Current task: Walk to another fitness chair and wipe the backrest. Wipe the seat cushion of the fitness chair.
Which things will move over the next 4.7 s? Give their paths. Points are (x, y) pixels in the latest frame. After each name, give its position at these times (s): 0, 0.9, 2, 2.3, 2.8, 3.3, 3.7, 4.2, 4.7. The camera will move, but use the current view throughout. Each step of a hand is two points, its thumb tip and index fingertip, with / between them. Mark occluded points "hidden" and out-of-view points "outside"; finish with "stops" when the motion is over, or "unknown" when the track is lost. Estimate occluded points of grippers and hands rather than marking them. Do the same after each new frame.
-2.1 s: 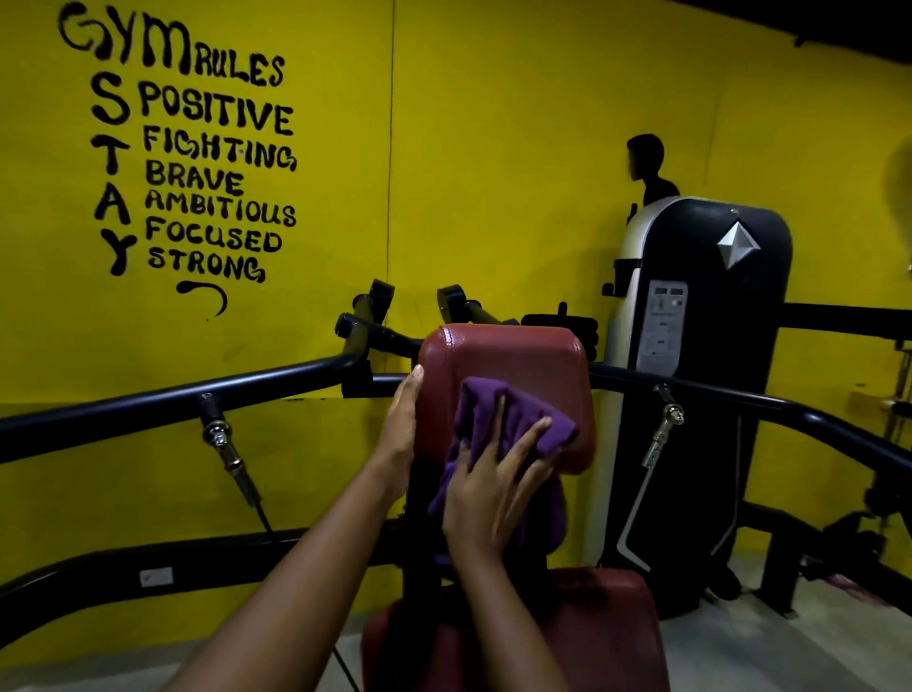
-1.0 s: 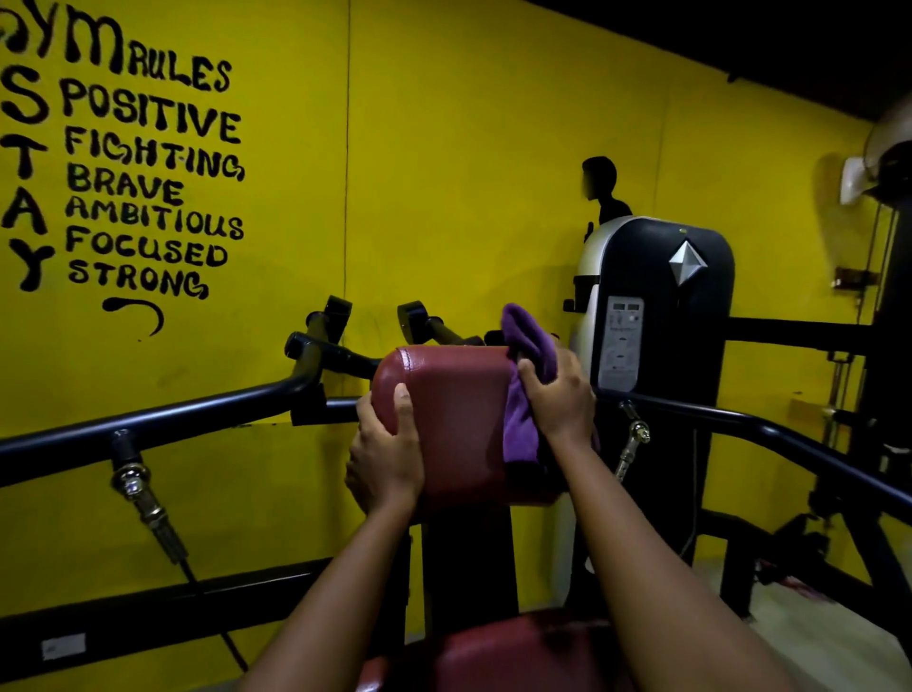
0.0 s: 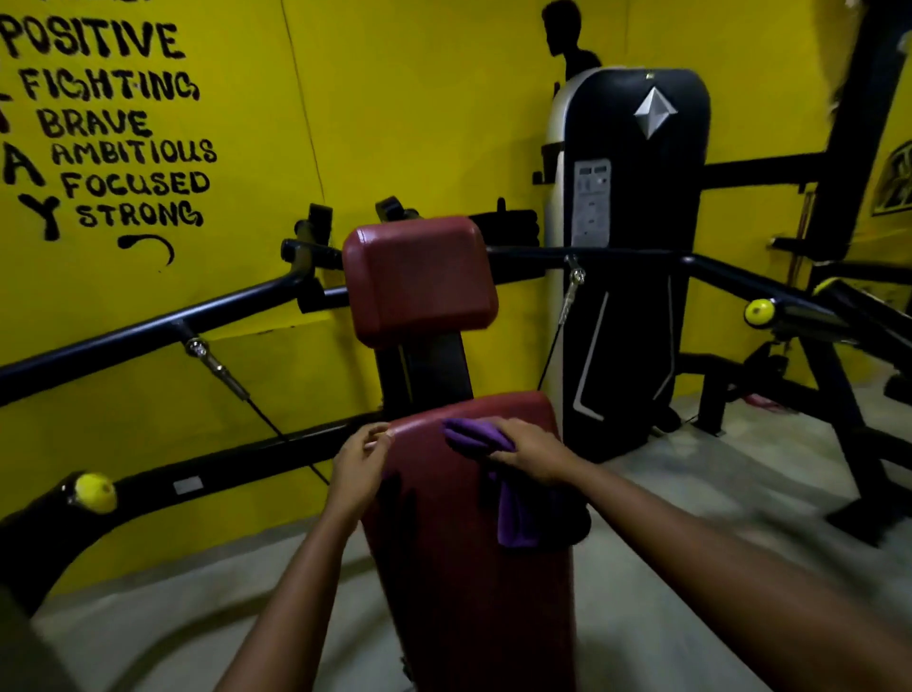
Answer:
purple cleaning cloth: (510, 474) outside outside outside outside outside outside outside outside
left hand: (394, 438)/(395, 434) outside outside outside outside outside outside outside outside
right hand: (489, 463)/(479, 429) outside outside outside outside outside outside unknown

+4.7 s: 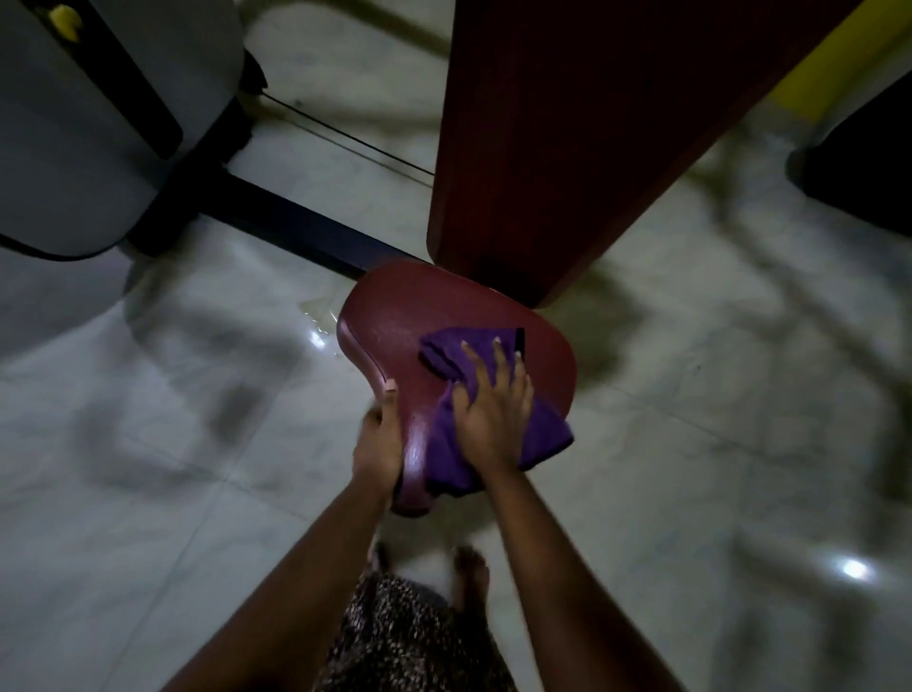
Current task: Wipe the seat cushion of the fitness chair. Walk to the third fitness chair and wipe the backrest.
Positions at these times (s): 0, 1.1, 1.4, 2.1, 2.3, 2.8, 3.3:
purple cleaning cloth: (487, 407) (486, 312) (531, 348) (428, 477) (230, 449) hidden hidden
left hand: (392, 375)/(407, 398) (394, 379)/(399, 405) (401, 378)/(395, 408) (225, 503)/(230, 473) outside unknown
right hand: (455, 383)/(467, 345) (468, 293)/(471, 266) (500, 336)/(516, 303) (402, 466)/(350, 413) (124, 442)/(19, 392) unknown

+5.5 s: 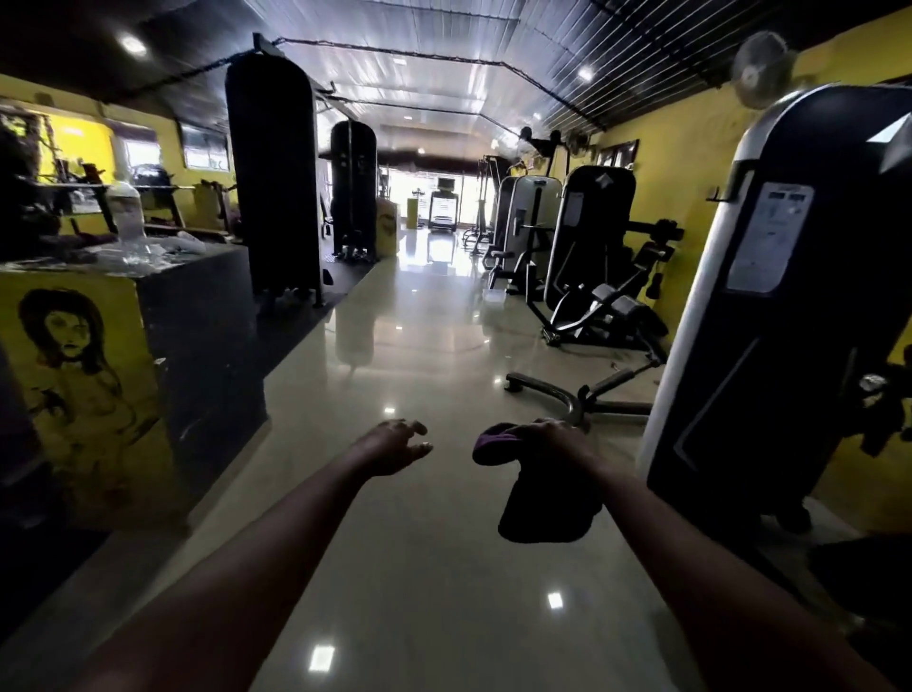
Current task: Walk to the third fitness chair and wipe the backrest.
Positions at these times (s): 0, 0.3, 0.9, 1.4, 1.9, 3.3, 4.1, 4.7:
purple cleaning cloth: (539, 482) (498, 361) (466, 303) (473, 279) (474, 260) (506, 245) (545, 251) (579, 256)
left hand: (432, 426)/(425, 414) (436, 348)/(430, 344) (431, 297)/(427, 296) (446, 270)/(444, 271) (455, 254)/(453, 255) (496, 238)/(497, 239) (541, 243)/(542, 245) (581, 247)/(585, 248)
right hand: (516, 437)/(506, 417) (486, 348)/(478, 336) (460, 294)/(457, 288) (469, 270)/(466, 267) (472, 254)/(470, 251) (506, 241)/(507, 240) (547, 248)/(550, 246) (582, 253)/(587, 253)

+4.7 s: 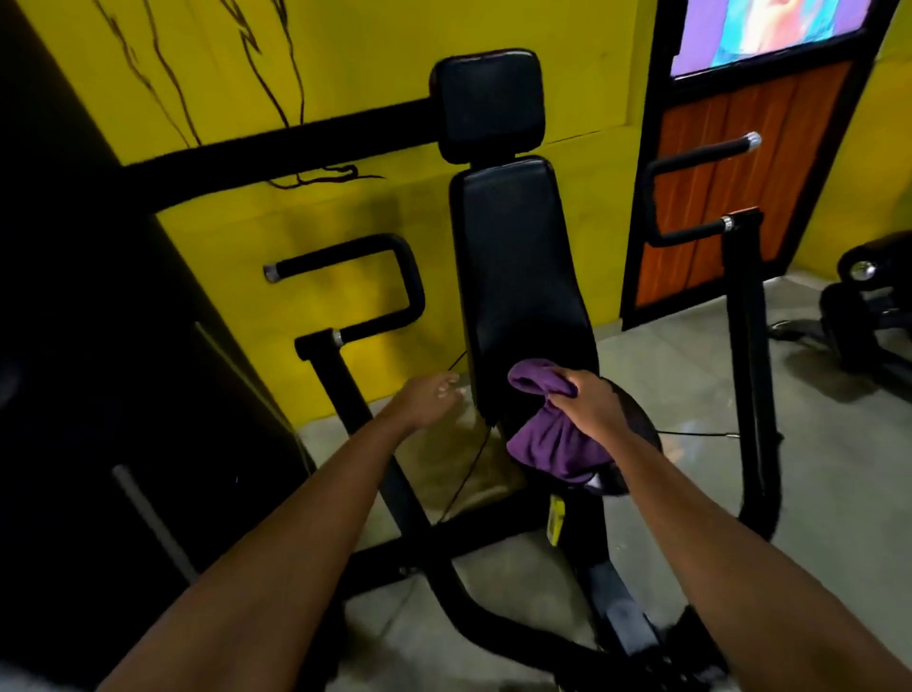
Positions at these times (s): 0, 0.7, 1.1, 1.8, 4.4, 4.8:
purple cleaning cloth: (553, 422) (508, 245) (494, 192) (497, 183) hidden (536, 317)
left hand: (464, 389)/(455, 375) (461, 196)/(442, 184) (456, 167)/(465, 185) (466, 179)/(460, 186) (481, 253)/(461, 252) (483, 251)/(463, 255)
right hand: (549, 395)/(551, 368) (518, 236)/(534, 220) (479, 202)/(494, 174) (473, 177)/(485, 162) unknown

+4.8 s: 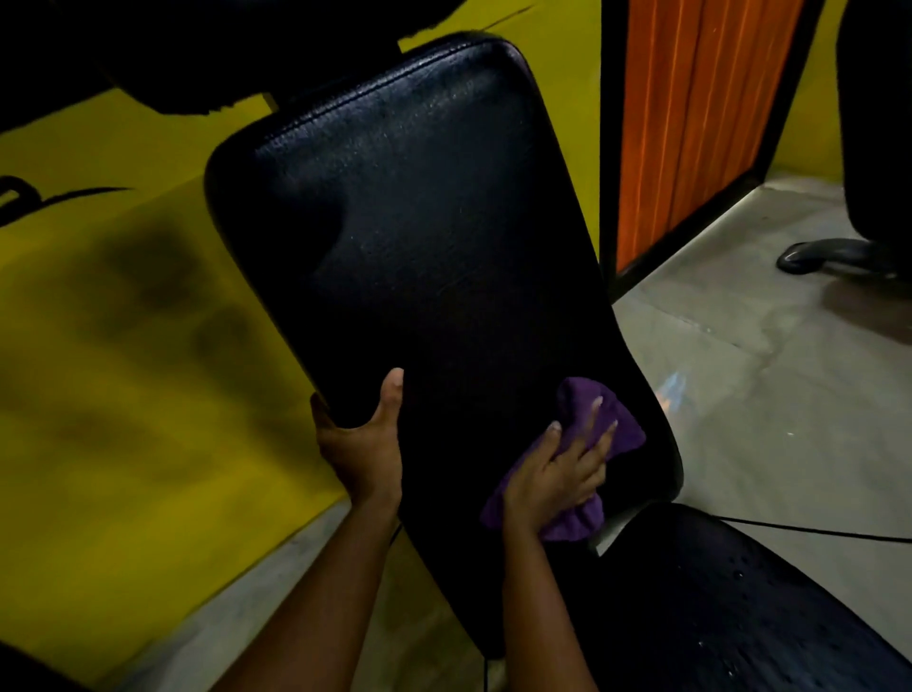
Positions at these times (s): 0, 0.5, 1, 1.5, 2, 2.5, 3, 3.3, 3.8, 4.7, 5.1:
purple cleaning cloth: (567, 459) (567, 308) (598, 453) (523, 542) (594, 416) (594, 516) (508, 589) (591, 524) (690, 207) (632, 369) (628, 340)
left hand: (395, 368)/(345, 365) (404, 362)/(344, 370) (402, 360)/(343, 368) (448, 470)/(397, 452) (449, 466)/(393, 453) (451, 471)/(394, 452) (449, 478)/(398, 468) (434, 533)/(397, 492) (518, 297)/(519, 231) (571, 373)/(598, 315) (569, 371)/(595, 314)
right hand: (555, 418)/(595, 399) (531, 289)/(569, 244) (585, 412)/(617, 404) (487, 529)/(540, 496) (573, 393)/(619, 356) (589, 498)/(617, 516) (514, 568)/(539, 541) (577, 541)/(591, 486) (689, 208)/(684, 179) (626, 336)/(613, 347) (617, 298)/(599, 307)

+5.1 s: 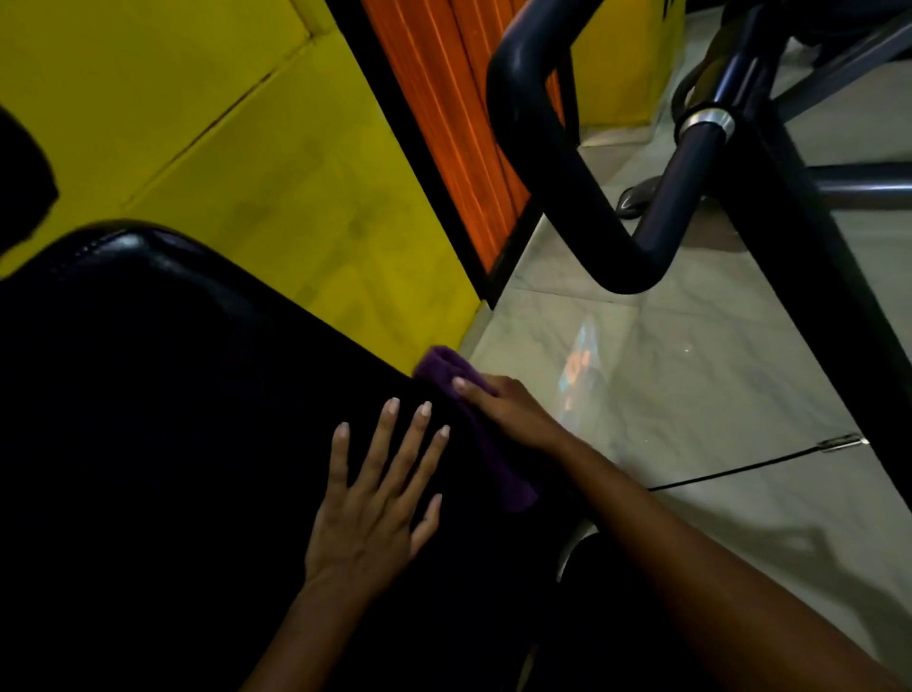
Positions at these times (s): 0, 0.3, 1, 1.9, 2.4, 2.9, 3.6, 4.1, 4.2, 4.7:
purple cleaning cloth: (477, 417) (522, 453) (545, 463) outside outside outside outside outside outside outside
left hand: (425, 489)/(427, 418) (491, 513)/(490, 448) (496, 511)/(501, 450) outside outside outside outside outside outside outside
right hand: (448, 383)/(440, 388) (502, 419)/(495, 428) (516, 433)/(511, 441) outside outside outside (260, 668)/(227, 608) (266, 664)/(237, 605) (265, 659)/(234, 602) outside/(388, 643)

